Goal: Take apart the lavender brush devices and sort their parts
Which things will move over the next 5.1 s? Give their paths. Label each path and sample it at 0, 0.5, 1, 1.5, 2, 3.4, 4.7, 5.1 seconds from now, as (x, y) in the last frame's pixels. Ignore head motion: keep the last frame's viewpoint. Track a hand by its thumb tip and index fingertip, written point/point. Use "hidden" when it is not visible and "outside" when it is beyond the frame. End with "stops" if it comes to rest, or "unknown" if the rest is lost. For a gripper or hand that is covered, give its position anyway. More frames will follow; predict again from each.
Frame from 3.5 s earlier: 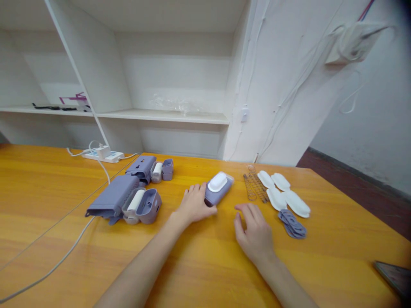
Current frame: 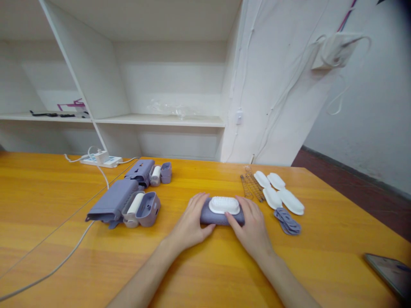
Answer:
lavender device body with white brush: (222, 212) (218, 210) (211, 215) (217, 223) (217, 223) (206, 210) (205, 217) (206, 217)
translucent roller cover: hidden (237, 206) (235, 229) (238, 230) (235, 226) (241, 213) (227, 207) (227, 207)
white roller: hidden hidden hidden (237, 232) (234, 227) (224, 213) (227, 226) (228, 229)
lavender end cap: (205, 213) (200, 212) (188, 201) (197, 205) hidden (182, 200) (184, 203) (184, 203)
left hand: (213, 226)/(211, 197) (214, 227)/(204, 195) (196, 194)/(196, 199) (226, 248)/(223, 204) (219, 237)/(222, 204) (209, 221)/(207, 196) (210, 229)/(218, 203) (212, 231)/(219, 205)
right hand: (229, 213)/(235, 199) (233, 212)/(237, 197) (222, 228)/(226, 205) (231, 212)/(230, 215) (229, 211)/(228, 214) (233, 212)/(242, 204) (221, 233)/(227, 218) (222, 234)/(226, 219)

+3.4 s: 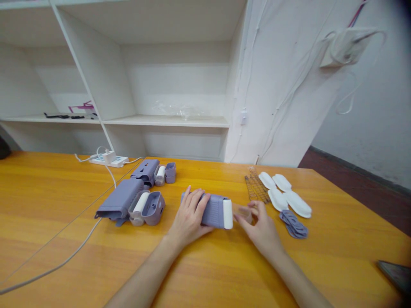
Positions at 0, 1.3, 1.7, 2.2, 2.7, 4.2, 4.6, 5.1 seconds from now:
lavender device body with white brush: (209, 210) (209, 217) (210, 217) (209, 218) (206, 216) (205, 222) stops
translucent roller cover: (245, 214) (227, 208) stops
white roller: (228, 214) (231, 227) (232, 229) (231, 226) (227, 226) (228, 232) stops
lavender end cap: (186, 199) (188, 203) (188, 203) (186, 203) (184, 205) (186, 209) stops
left hand: (212, 221)/(211, 196) (214, 229)/(222, 203) (216, 231)/(223, 205) (215, 231)/(220, 204) (214, 232)/(218, 201) (223, 240)/(222, 207) (224, 245)/(222, 209) (225, 245)/(223, 209)
right hand: (237, 213)/(246, 205) (225, 233)/(231, 218) (226, 234)/(230, 220) (222, 236)/(230, 212) (219, 239)/(227, 212) (222, 244)/(221, 210) (223, 246)/(218, 218) (225, 245)/(221, 216)

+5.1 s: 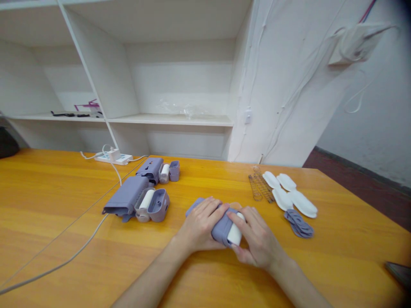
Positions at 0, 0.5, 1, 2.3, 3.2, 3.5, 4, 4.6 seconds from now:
lavender device body with white brush: (213, 222) (210, 213) (210, 214) (212, 223) (212, 225) (211, 214) (211, 204) (221, 196)
white roller: (236, 230) (233, 221) (233, 225) (231, 237) (234, 237) (230, 229) (226, 222) (217, 223)
lavender end cap: (193, 209) (188, 204) (188, 203) (191, 207) (191, 209) (197, 196) (198, 189) (224, 175)
left hand: (231, 243)/(229, 207) (219, 222)/(223, 200) (220, 225)/(226, 202) (224, 240)/(226, 209) (227, 245)/(228, 213) (220, 230)/(228, 205) (214, 221)/(226, 201) (212, 218)/(222, 205)
right hand: (231, 243)/(227, 214) (220, 232)/(233, 209) (227, 241)/(233, 213) (225, 255)/(230, 210) (229, 247)/(227, 212) (225, 243)/(231, 206) (223, 230)/(227, 202) (229, 223)/(240, 198)

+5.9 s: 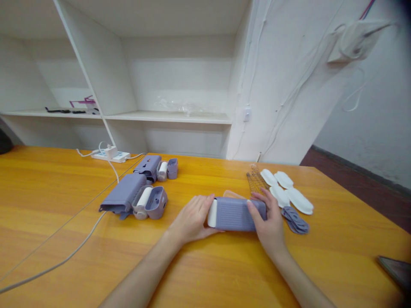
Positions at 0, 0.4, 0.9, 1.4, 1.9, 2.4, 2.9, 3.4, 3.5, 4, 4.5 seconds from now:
lavender device body with white brush: (238, 215) (238, 216) (238, 218) (241, 217) (243, 216) (243, 216) (239, 226) (249, 234) (251, 237) stops
translucent roller cover: (234, 196) (234, 196) (234, 196) (234, 196) (234, 196) (234, 196) (234, 196) (234, 196) (234, 196) (234, 212) (221, 192)
white roller: (213, 213) (213, 215) (213, 223) (214, 218) (204, 200) (206, 206) (204, 205) (202, 205) (201, 198) (235, 209) (217, 187)
lavender end cap: (259, 213) (259, 212) (258, 211) (262, 211) (266, 214) (267, 218) (263, 231) (273, 234) stops
left hand: (222, 231)/(217, 197) (227, 234)/(213, 208) (225, 237)/(212, 216) (225, 244)/(209, 213) (209, 209)/(199, 196) (218, 218)/(209, 197) (208, 209)/(209, 205) (201, 209)/(203, 202) (203, 204)/(203, 198) (235, 214)/(239, 202) (220, 193)/(212, 188)
right hand: (251, 203)/(260, 191) (248, 199)/(249, 201) (245, 197)/(246, 201) (250, 197)/(249, 203) (253, 196)/(251, 203) (256, 200)/(254, 205) (241, 209)/(241, 210) (247, 216)/(248, 219) stops

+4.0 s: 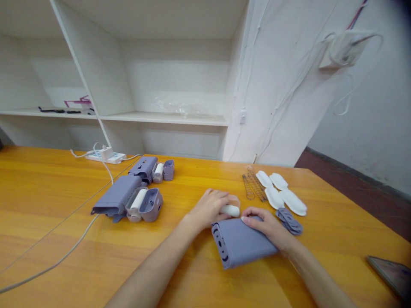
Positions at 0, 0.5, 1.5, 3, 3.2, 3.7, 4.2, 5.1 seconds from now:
lavender device body with white brush: (245, 241) (245, 239) (245, 238) (242, 229) (236, 216) (225, 209) (221, 202) (216, 198)
translucent roller cover: (227, 214) (214, 194) hidden (154, 188) stops
white roller: (230, 210) (212, 189) hidden (154, 185) stops
lavender end cap: (269, 238) (269, 236) (270, 236) (266, 233) (256, 226) (245, 218) (238, 215) (227, 219)
left hand: (230, 216)/(234, 204) (216, 195)/(208, 190) (193, 191)/(194, 188) (188, 186)/(185, 188) (203, 189)/(204, 194) (212, 208)/(209, 202) (209, 200)/(201, 194) (217, 205)/(213, 193)
right hand: (242, 219)/(243, 222) (242, 216)/(243, 221) (243, 216)/(244, 221) (243, 210)/(244, 217) (246, 202)/(246, 207) (235, 209)/(241, 197) (233, 210)/(235, 201) (224, 220)/(225, 203)

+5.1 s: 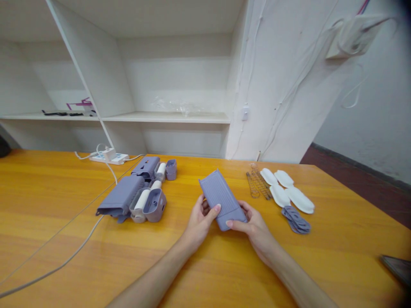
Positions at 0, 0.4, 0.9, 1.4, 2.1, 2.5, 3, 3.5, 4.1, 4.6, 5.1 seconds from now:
lavender device body with white brush: (220, 198) (220, 198) (218, 196) (207, 192) (205, 194) (207, 194) (208, 193) (209, 194) (203, 201) (212, 214) (211, 215)
lavender end cap: (232, 219) (231, 219) (226, 226) (225, 224) (232, 216) (235, 218) (233, 217) (233, 214) (222, 226) (206, 252) (199, 248)
left hand: (221, 204)/(217, 193) (219, 203)/(216, 193) (210, 200)/(206, 190) (208, 201)/(207, 192) (208, 205)/(202, 189) (210, 205)/(205, 191) (208, 201)/(203, 188) (210, 204)/(202, 188) (199, 194)/(200, 190) (212, 200)/(223, 206) unknown
right hand: (229, 220)/(229, 202) (229, 220)/(229, 203) (222, 223)/(226, 224) (222, 224)/(224, 212) (233, 216)/(229, 203) (233, 214)/(232, 204) (230, 214)/(234, 203) (232, 213)/(233, 201) (219, 236)/(219, 212) (223, 221)/(228, 197) (214, 252)/(221, 199)

